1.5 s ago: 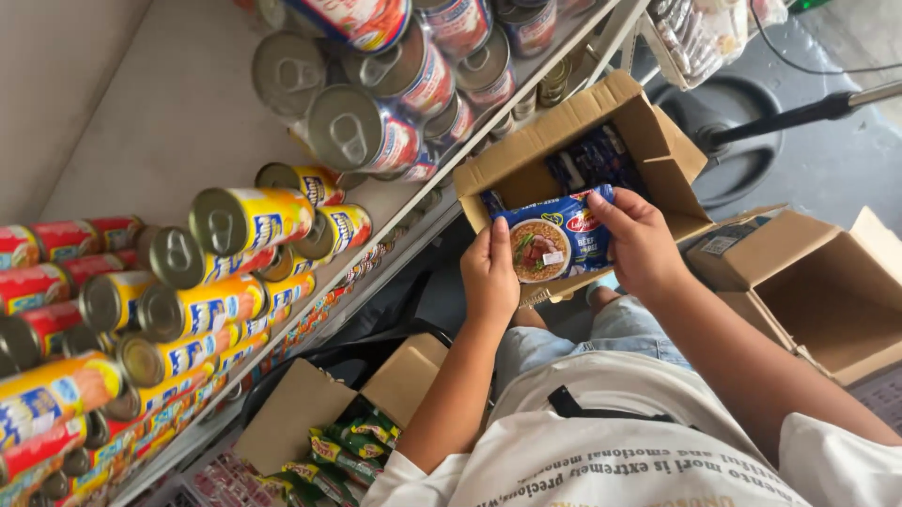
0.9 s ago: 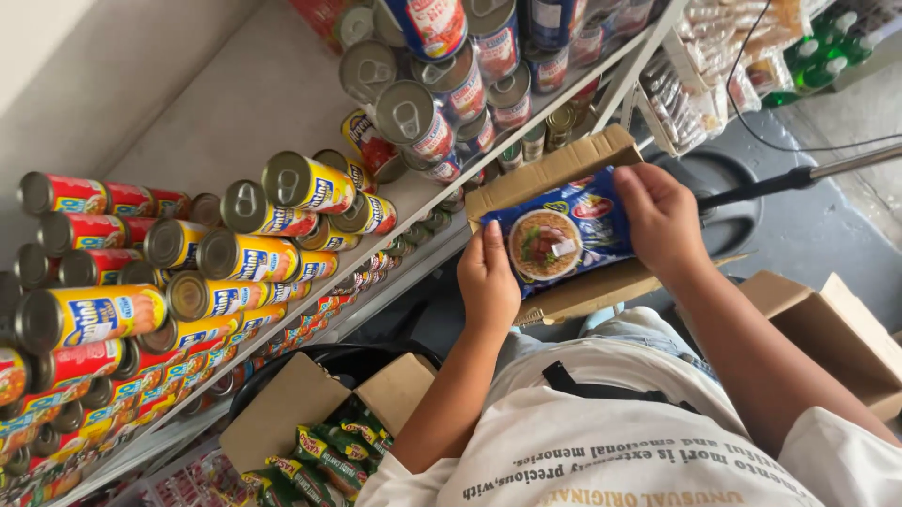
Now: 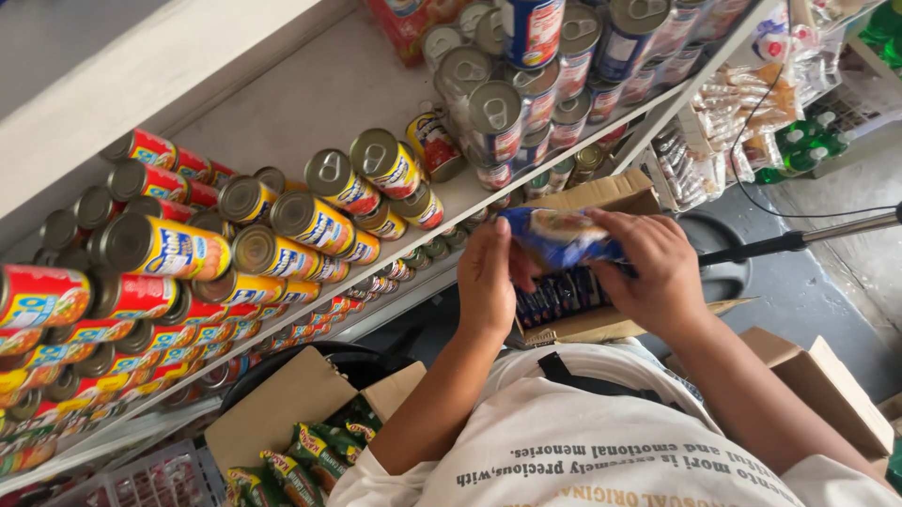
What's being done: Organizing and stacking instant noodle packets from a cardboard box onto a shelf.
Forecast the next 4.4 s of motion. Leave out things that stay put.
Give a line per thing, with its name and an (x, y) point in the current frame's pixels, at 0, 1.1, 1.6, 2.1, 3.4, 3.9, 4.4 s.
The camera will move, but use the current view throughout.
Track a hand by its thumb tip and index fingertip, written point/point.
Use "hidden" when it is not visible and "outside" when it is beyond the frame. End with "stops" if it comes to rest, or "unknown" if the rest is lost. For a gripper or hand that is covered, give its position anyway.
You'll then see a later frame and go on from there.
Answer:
blue instant noodle packet: (561, 237) (385, 370) hidden hidden hidden hidden hidden
left hand: (500, 230)/(515, 246) outside unknown
right hand: (592, 261)/(596, 213) (549, 326)/(549, 303) unknown

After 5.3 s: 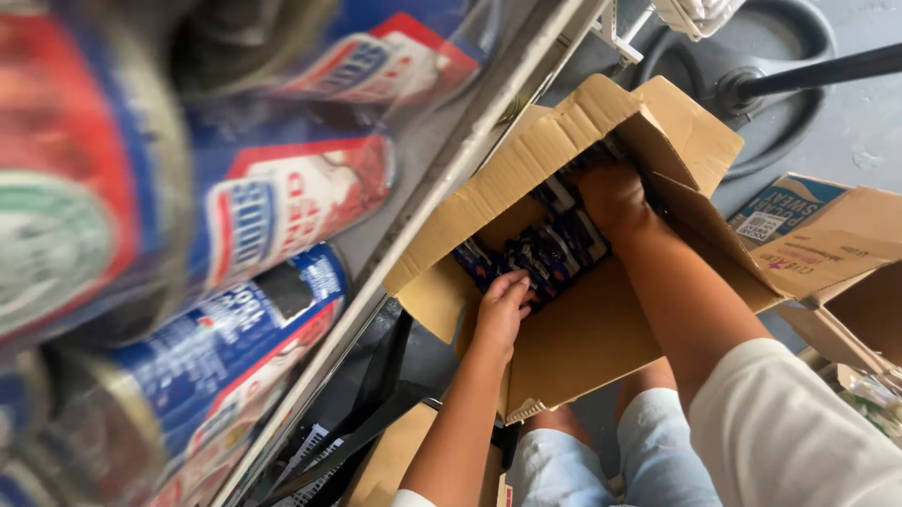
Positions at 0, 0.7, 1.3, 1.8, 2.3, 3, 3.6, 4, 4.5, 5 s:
blue instant noodle packet: hidden (543, 387) outside outside hidden hidden hidden hidden hidden hidden
left hand: (524, 280)/(527, 272) (482, 334)/(499, 340) outside outside unknown
right hand: (579, 171)/(581, 150) (570, 374)/(544, 330) (627, 466)/(621, 452) outside unknown

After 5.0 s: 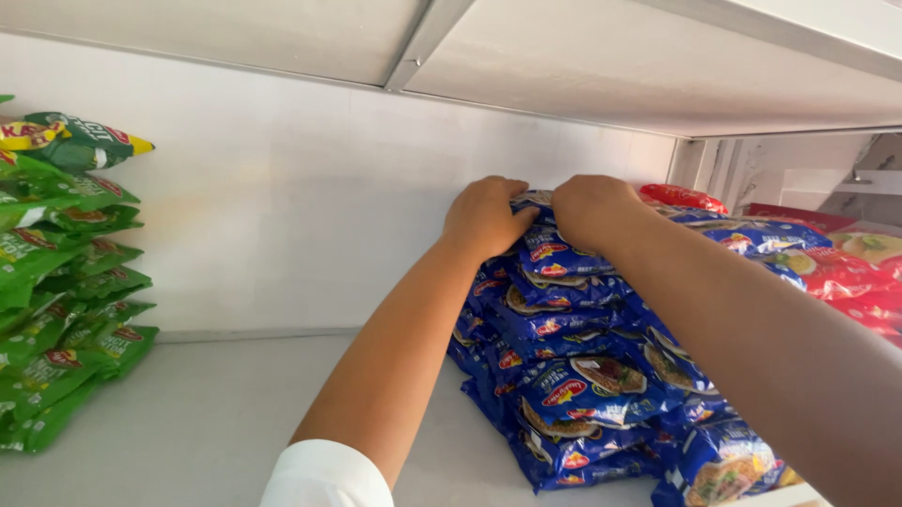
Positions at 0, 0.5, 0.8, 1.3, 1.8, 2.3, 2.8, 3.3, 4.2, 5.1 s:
blue instant noodle packet: (536, 201) (573, 195) stops
left hand: (534, 212)/(523, 187) (550, 219)/(556, 160) outside/(612, 468) outside outside outside outside outside outside outside
right hand: (578, 222)/(576, 221) (658, 261)/(637, 240) outside/(884, 494) outside outside outside outside outside outside outside

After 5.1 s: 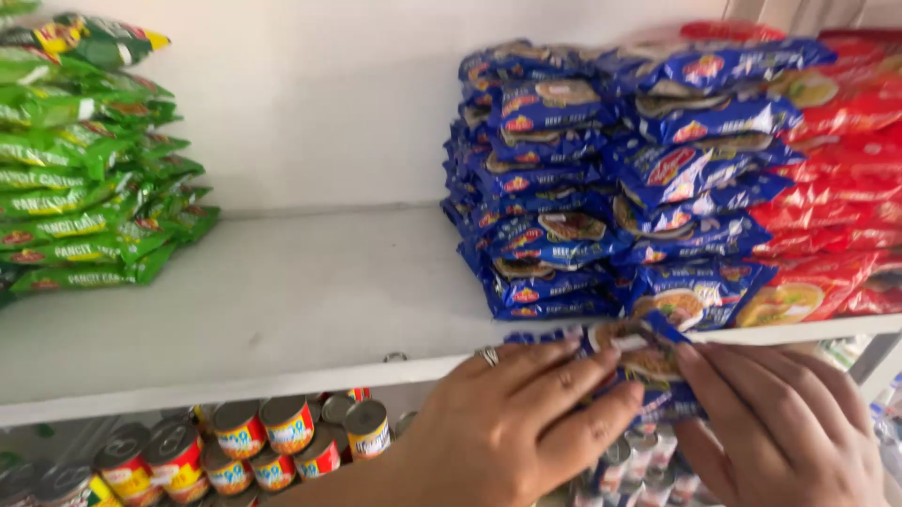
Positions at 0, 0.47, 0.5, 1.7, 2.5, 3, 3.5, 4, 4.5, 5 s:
blue instant noodle packet: (627, 369) (553, 211) (553, 211) (563, 215) stops
left hand: (583, 437)/(622, 394) (516, 238)/(545, 205) (516, 238)/(544, 205) (551, 282)/(547, 170) outside outside outside outside outside outside
right hand: (683, 406)/(688, 354) (594, 233)/(579, 187) (593, 233)/(578, 186) (590, 282)/(609, 200) outside outside outside outside outside outside

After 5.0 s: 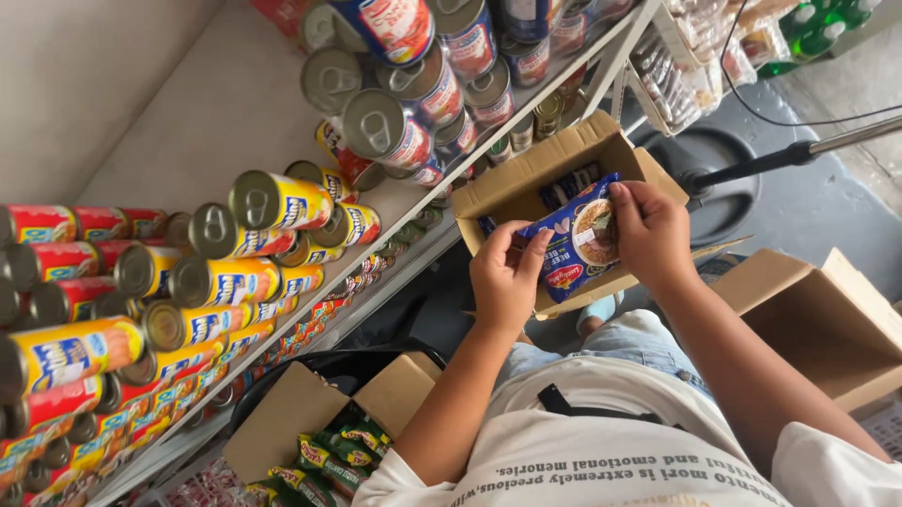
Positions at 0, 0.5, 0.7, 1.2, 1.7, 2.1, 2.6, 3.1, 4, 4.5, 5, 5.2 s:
blue instant noodle packet: (578, 238) (573, 253) (562, 256) (543, 246) (605, 248) (642, 312) outside hidden hidden hidden hidden hidden
left hand: (549, 235)/(539, 226) (508, 249)/(506, 255) (492, 256)/(496, 254) (474, 233)/(481, 243) (551, 287)/(557, 251) (640, 349)/(625, 298) unknown
right hand: (616, 188)/(612, 191) (610, 197)/(612, 189) (604, 200)/(607, 190) (546, 319)/(526, 265) (674, 203)/(634, 213) (699, 323)/(713, 259) (761, 423)/(731, 482) unknown

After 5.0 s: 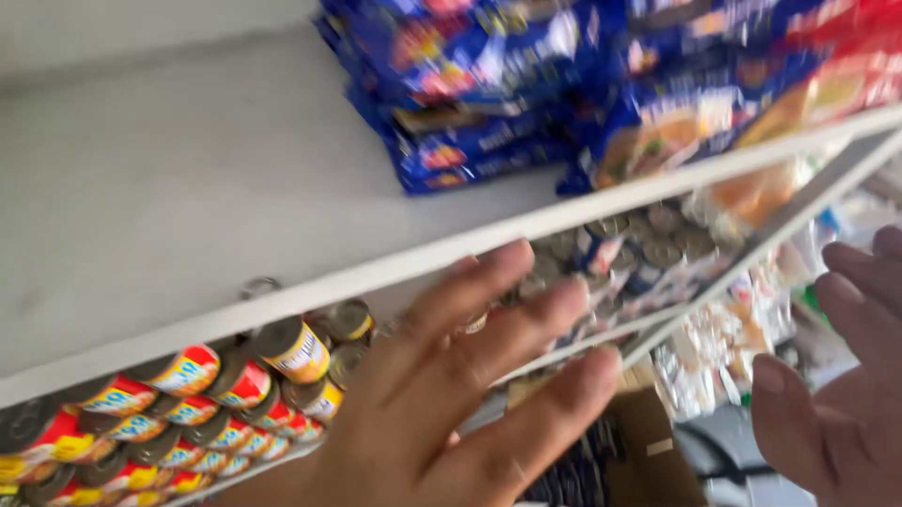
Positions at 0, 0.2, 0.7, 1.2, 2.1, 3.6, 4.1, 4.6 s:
blue instant noodle packet: hidden hidden hidden hidden (588, 435) (673, 464) (631, 438) (639, 431)
open cardboard box of blue noodle packets: (606, 444) (606, 444) (606, 444) (606, 444) (591, 448) (627, 443) (615, 450) (615, 450)
left hand: (563, 398)/(598, 356) (617, 429)/(634, 400) (565, 455)/(570, 455) (557, 467)/(558, 467) (564, 448)/(551, 438) (588, 422)/(573, 396) (614, 430)/(609, 430) (623, 414)/(614, 423)

